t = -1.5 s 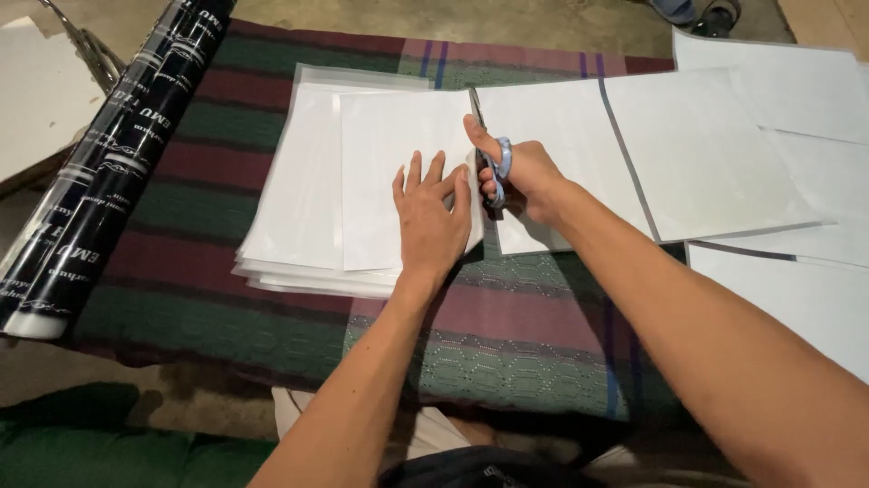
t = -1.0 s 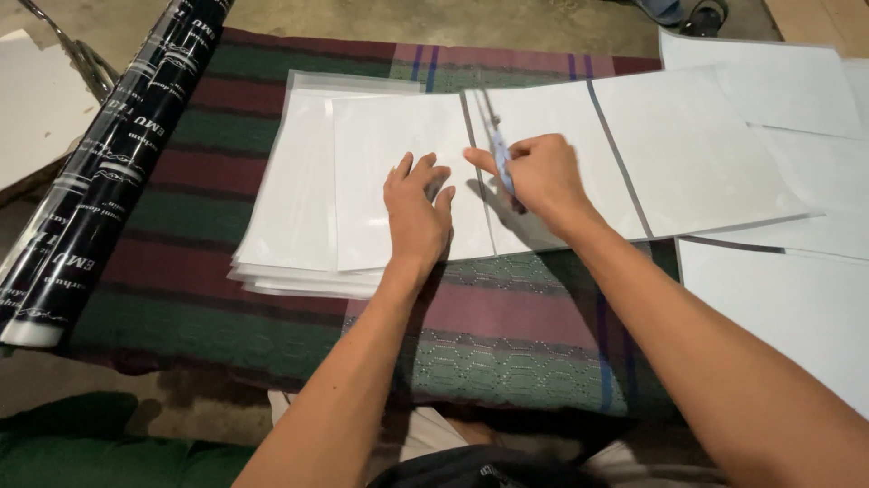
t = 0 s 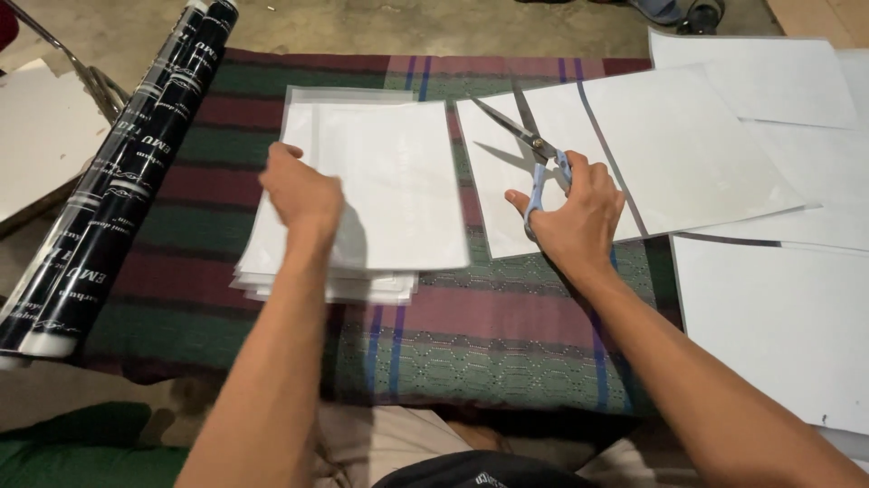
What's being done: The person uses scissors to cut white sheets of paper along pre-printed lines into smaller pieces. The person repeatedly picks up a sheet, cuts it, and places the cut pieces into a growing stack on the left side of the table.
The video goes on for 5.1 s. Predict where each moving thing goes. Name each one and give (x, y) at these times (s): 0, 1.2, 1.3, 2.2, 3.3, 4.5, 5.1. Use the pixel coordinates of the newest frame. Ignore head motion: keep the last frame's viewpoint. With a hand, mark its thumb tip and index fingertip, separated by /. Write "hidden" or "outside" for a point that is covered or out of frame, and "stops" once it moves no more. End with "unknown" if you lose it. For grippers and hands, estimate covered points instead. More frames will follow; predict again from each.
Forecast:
blue-handled scissors: (542, 149) (557, 144) (570, 139) (585, 141) (558, 143) (526, 238) (484, 207)
single laminated white sheet: (384, 184) (306, 226) stops
laminated white sheet with clear border: (614, 159) (614, 159) (614, 159) (506, 124) (459, 123) (436, 110) (433, 112)
left hand: (321, 187)/(296, 158) (401, 173)/(385, 131) (471, 180)/(437, 134) (391, 130)/(378, 126) (442, 194)/(463, 175) (452, 179)/(453, 167) (448, 181)/(454, 170)
right hand: (508, 194)/(564, 159) (517, 185)/(574, 158) (525, 179)/(585, 153) (544, 180)/(599, 155) (517, 187)/(576, 155) (509, 211)/(519, 277) (463, 198)/(481, 238)

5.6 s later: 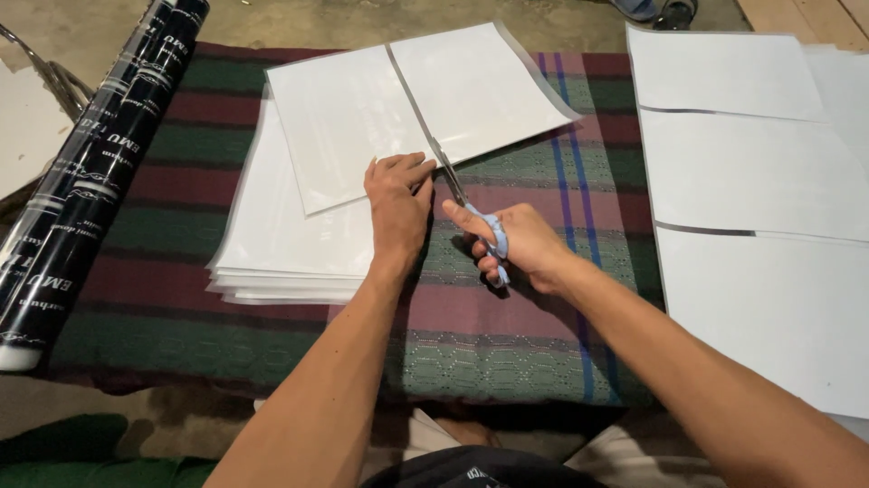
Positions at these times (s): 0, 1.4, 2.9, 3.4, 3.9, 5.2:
blue-handled scissors: (466, 206) (467, 213) (455, 187) (452, 186) (453, 192) (450, 199)
laminated white sheet with clear border: (413, 108) (418, 118) (419, 125) (422, 132) (431, 146) (432, 157)
left hand: (430, 178)/(436, 166) (431, 183)/(438, 177) (425, 184)/(428, 180) (426, 195)/(429, 190) (428, 213)/(435, 212) (421, 229)/(433, 216)
right hand: (444, 204)/(467, 242) (449, 221)/(464, 247) (432, 181)/(453, 204) (432, 185)/(455, 213) (430, 181)/(448, 228) (422, 191)/(446, 243)

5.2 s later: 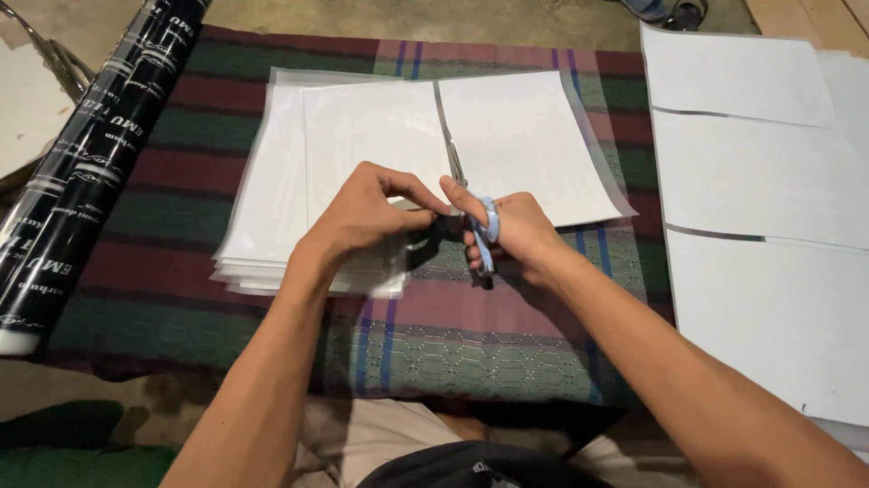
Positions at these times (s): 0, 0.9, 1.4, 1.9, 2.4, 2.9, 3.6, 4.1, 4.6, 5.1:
blue-handled scissors: (464, 192) (459, 194) (460, 192) (459, 186) (454, 165) (452, 164) (450, 153) (455, 143) (535, 104) (578, 153)
laminated white sheet with clear border: (448, 149) (449, 155) (449, 158) (448, 156) (442, 154) (439, 156) (437, 155) (523, 159) stops
left hand: (434, 222)/(446, 209) (415, 160)/(394, 134) (420, 178)/(402, 149) (418, 178)/(401, 148) (417, 177)/(400, 150) (417, 178)/(399, 149) (416, 177)/(398, 149) (417, 179)/(398, 149) (407, 197)/(322, 152) (392, 192)/(295, 150)
right hand: (437, 183)/(458, 237) (436, 175)/(453, 220) (432, 178)/(455, 233) (435, 179)/(452, 229) (426, 146)/(445, 200) (424, 147)/(441, 196) (418, 130)/(439, 182) (425, 122)/(443, 169) (500, 148)/(538, 150) (531, 197)/(600, 173)

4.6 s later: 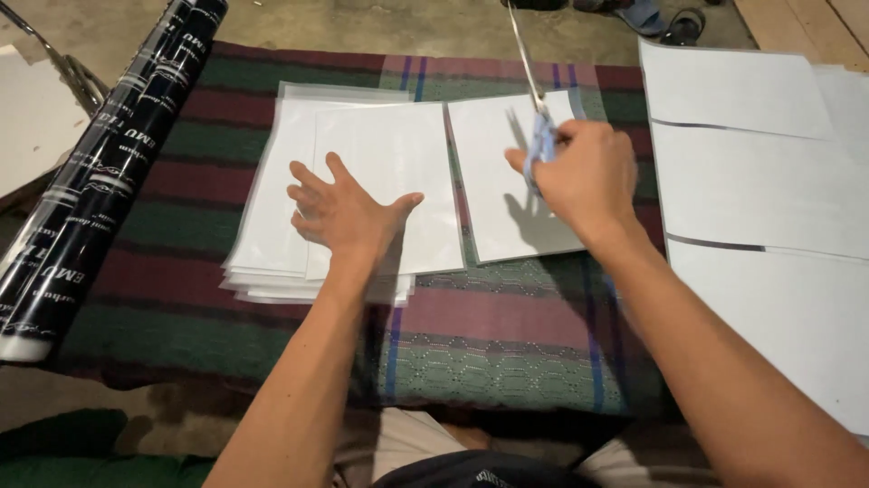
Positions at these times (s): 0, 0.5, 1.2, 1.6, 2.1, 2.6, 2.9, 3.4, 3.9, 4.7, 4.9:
blue-handled scissors: (542, 115) (583, 162) (582, 168) (588, 159) (599, 162) (608, 148) (581, 164) (578, 169) (578, 173) stops
single laminated white sheet: (384, 187) (374, 180) (345, 179) (342, 177) (335, 177) (335, 177) (335, 177) hidden hidden hidden hidden
laminated white sheet with clear border: (513, 183) (513, 183) (513, 183) (513, 183) (532, 178) (488, 149) (384, 153) (352, 179) (347, 180) (326, 235) (326, 235)
three-panel laminated white strip: (754, 190) (754, 190) (754, 190) (754, 190) (754, 190) (754, 190) (754, 190) (754, 190) (754, 190) (774, 197) (671, 174)
left hand: (416, 205)/(333, 161) (400, 200)/(307, 158) (352, 193)/(280, 158) (345, 202)/(278, 174) (511, 206)/(461, 158) (418, 138)/(396, 114) (312, 138)/(295, 111) (287, 176)/(269, 150) (283, 187)/(254, 150) (374, 169)/(363, 137) (480, 132)/(464, 130)
right hand: (508, 157)/(544, 159) (538, 205)/(605, 182) (540, 209)/(602, 181) (539, 210)/(613, 179) (548, 212)/(624, 180) (594, 209)/(631, 162) (590, 217)/(595, 179) (586, 223)/(589, 187) (600, 200)/(600, 196) (703, 157)/(672, 151) (558, 164)/(554, 160)

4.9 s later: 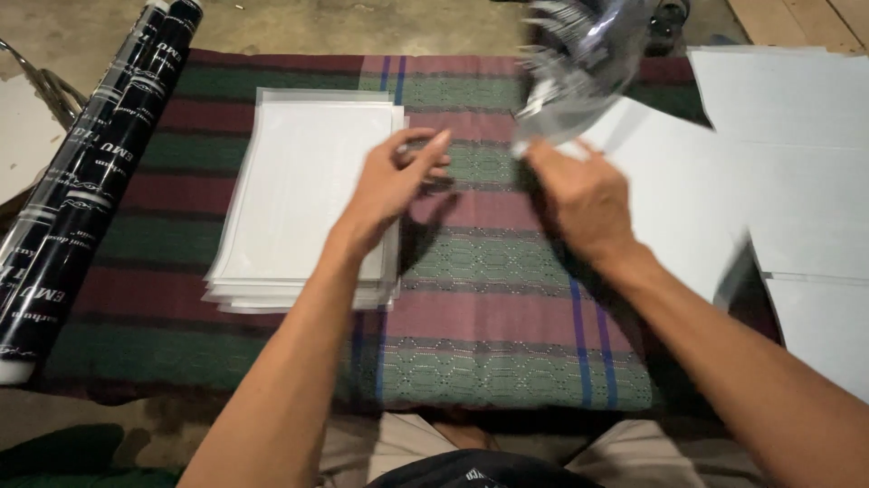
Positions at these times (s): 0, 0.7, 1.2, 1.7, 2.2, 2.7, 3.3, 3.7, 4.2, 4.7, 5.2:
blue-handled scissors: (561, 175) (570, 196) (576, 211) (575, 197) (596, 143) (583, 192) (572, 183) (575, 133) (617, 111) (662, 115) (669, 126)
three-panel laminated white strip: (645, 169) (498, 138) (494, 130) (493, 117) (506, 88) (489, 110) (476, 110) (472, 116) (466, 116) (502, 121) (514, 120)
left hand: (454, 134)/(441, 132) (428, 165)/(409, 167) (423, 171)/(401, 179) (429, 160)/(406, 167) (448, 160)/(426, 164) (458, 162)/(422, 177) (418, 171)/(413, 165) (414, 184)/(408, 183) (415, 189)/(405, 186) (442, 193)/(434, 194) (430, 191)/(415, 200)
right hand: (536, 162)/(532, 159) (555, 211)/(544, 200) (576, 213)/(592, 216) (580, 218)/(593, 195) (593, 158)/(603, 140) (593, 217)/(599, 197) (590, 226)/(578, 215) (553, 177)/(576, 143) (572, 140)/(608, 136) (617, 152)/(654, 137) (624, 160)/(668, 158)

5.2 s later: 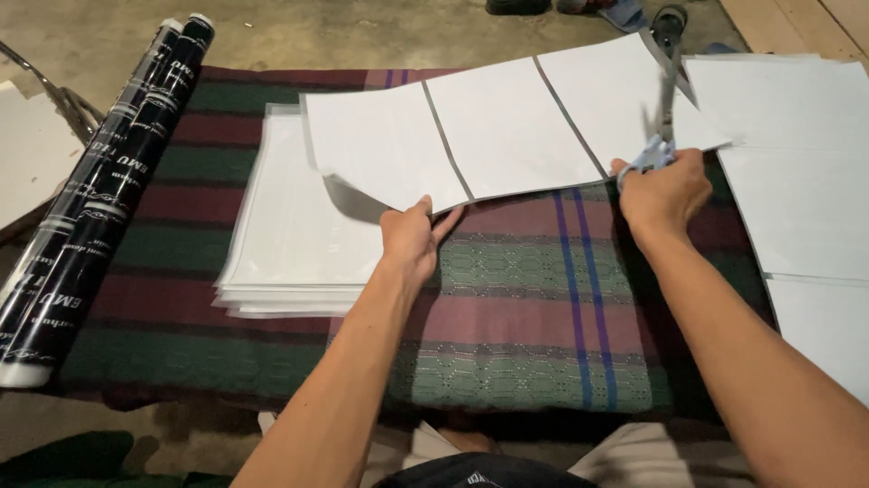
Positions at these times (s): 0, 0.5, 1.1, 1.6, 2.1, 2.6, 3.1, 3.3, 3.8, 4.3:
blue-handled scissors: (663, 133) (505, 214) (508, 260) (513, 283) (493, 255) (491, 252) (490, 251) (491, 251) (490, 257) (496, 258)
left hand: (429, 199)/(416, 208) (439, 186)/(429, 199) (452, 200)/(444, 213) (450, 198)/(439, 209) (448, 202)/(447, 217) (445, 202)/(441, 217) (445, 202)/(432, 217) (444, 201)/(429, 216) (441, 205)/(457, 222) (439, 190)/(427, 165)
right hand: (619, 167)/(662, 164) (492, 231)/(498, 268) (491, 260)/(503, 299) (499, 278)/(506, 333) (472, 243)/(480, 286) (473, 245)/(484, 288) (474, 247)/(483, 290) (473, 247)/(482, 291) (470, 260)/(487, 299) (475, 264)/(494, 300)

